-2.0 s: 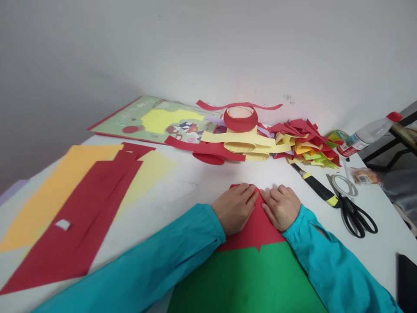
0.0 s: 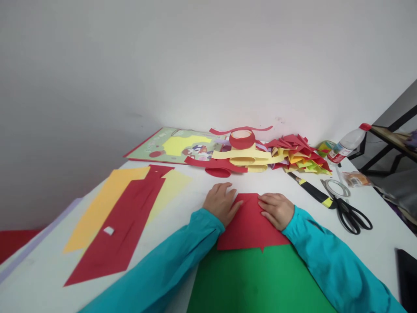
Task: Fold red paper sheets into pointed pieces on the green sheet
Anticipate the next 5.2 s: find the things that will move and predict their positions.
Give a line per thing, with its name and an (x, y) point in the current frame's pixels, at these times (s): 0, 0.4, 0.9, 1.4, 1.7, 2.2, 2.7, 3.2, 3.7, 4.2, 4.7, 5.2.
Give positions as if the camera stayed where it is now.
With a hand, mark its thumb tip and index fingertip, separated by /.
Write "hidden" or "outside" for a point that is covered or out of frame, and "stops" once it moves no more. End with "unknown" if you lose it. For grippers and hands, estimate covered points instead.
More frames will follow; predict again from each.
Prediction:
left hand: (239, 199)/(235, 192) (238, 202)/(238, 195) (243, 199)/(240, 187) (243, 202)/(246, 192) (246, 205)/(255, 196) (242, 205)/(250, 186) (247, 208)/(255, 193) (244, 218)/(259, 199) (251, 218)/(257, 208) (249, 220)/(256, 208) stops
right hand: (262, 211)/(256, 203) (261, 213)/(255, 203) (259, 213)/(253, 205) (256, 214)/(249, 203) (256, 215)/(249, 204) (254, 223)/(246, 211) (251, 229)/(246, 209) (261, 213)/(253, 207) (262, 211)/(254, 202) stops

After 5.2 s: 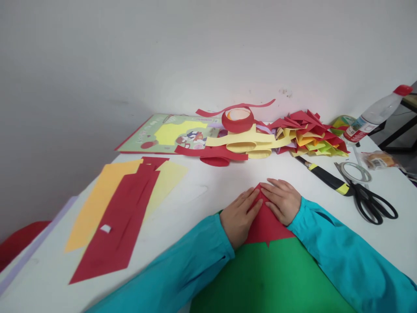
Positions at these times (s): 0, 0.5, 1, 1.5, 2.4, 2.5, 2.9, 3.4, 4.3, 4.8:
left hand: (252, 212)/(263, 201) (254, 214)/(264, 201) (256, 213)/(263, 201) (252, 214)/(262, 201) (254, 214)/(262, 202) (252, 215)/(261, 203) (249, 228)/(252, 198) (244, 217)/(253, 203) (248, 226)/(259, 207) (244, 226)/(255, 209)
right hand: (266, 202)/(258, 190) (266, 201)/(259, 189) (261, 198)/(258, 181) (266, 193)/(258, 181) (261, 196)/(258, 180) (261, 197)/(257, 181) stops

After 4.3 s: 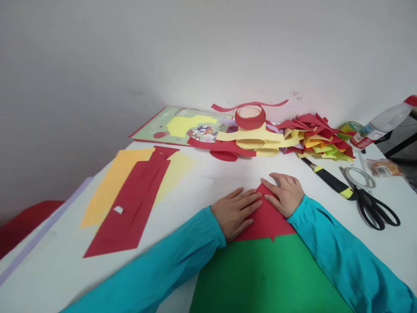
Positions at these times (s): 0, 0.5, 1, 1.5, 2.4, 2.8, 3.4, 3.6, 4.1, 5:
red paper sheet with a small spike on its edge: (267, 215) (267, 216) (265, 216) (265, 216) (266, 206) stops
left hand: (252, 221)/(263, 203) (249, 220)/(260, 205) (231, 250)/(244, 224) (244, 208)/(254, 200) (259, 190)/(264, 184) (258, 192)/(264, 184) (259, 193)/(262, 187) (261, 192)/(262, 186) (261, 192)/(264, 188) (262, 195)/(267, 194)
right hand: (265, 194)/(262, 179) (265, 194)/(262, 181) (265, 194)/(263, 182) (265, 195)/(262, 182) (266, 185)/(263, 175) stops

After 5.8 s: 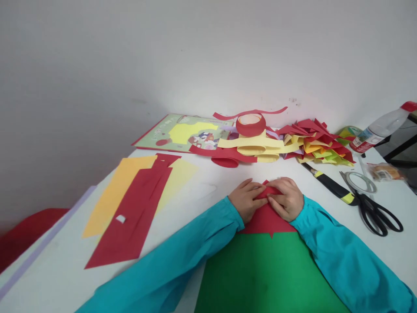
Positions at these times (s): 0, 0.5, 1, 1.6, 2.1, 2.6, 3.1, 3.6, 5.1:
left hand: (261, 203)/(267, 201) (260, 202)/(266, 199) (262, 201)/(269, 191) (270, 205)/(270, 191) (266, 205)/(267, 193) (266, 206)/(267, 192) (264, 202)/(264, 195) (263, 201)/(264, 194) (252, 210)/(257, 201)
right hand: (269, 198)/(265, 198) (270, 204)/(269, 208) (270, 202)/(269, 206) (270, 201)/(271, 209) (270, 200)/(269, 206) (270, 191)/(266, 190) (268, 191)/(264, 184) (268, 188)/(264, 182) (263, 193)/(264, 183)

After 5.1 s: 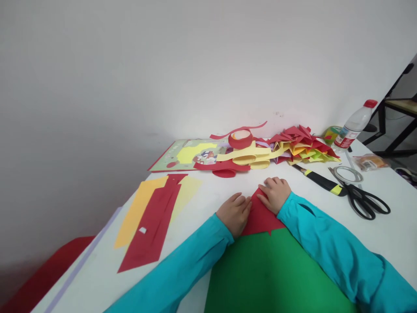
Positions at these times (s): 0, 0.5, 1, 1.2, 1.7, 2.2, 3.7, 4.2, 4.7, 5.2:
left hand: (249, 211)/(254, 203) (250, 207)/(254, 200) (246, 213)/(252, 203) (245, 214)/(251, 205) (236, 218)/(248, 209) (231, 216)/(247, 199) (235, 217)/(252, 203) (223, 221)/(238, 215) (249, 211)/(263, 202) (254, 209)/(267, 198)
right hand: (258, 195)/(259, 187) (260, 192)/(261, 184) (260, 192)/(261, 184) (260, 192)/(261, 184) (260, 192)/(261, 184) (260, 192)/(261, 184) (260, 192)/(261, 184) (260, 192)/(261, 184) (262, 190)/(260, 184) (265, 189)/(260, 184)

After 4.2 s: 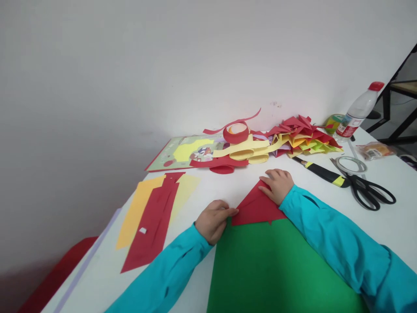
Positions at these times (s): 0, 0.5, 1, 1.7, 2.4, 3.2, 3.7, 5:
red paper sheet with a small spike on its edge: (262, 205) (264, 205) (264, 206) (267, 204) (269, 204) (271, 203) stops
left hand: (223, 217)/(238, 210) (249, 207)/(262, 197) (253, 204)/(267, 192) (257, 205)/(267, 185) (258, 203)/(267, 192) (259, 204)/(267, 193) (259, 204)/(267, 193) (263, 199)/(270, 191)
right hand: (260, 186)/(260, 178) (261, 185)/(260, 178) (264, 183)/(259, 178) (268, 181)/(261, 175) (276, 180)/(276, 169) (279, 186)/(279, 174) (276, 192)/(268, 186) (281, 182)/(277, 182)

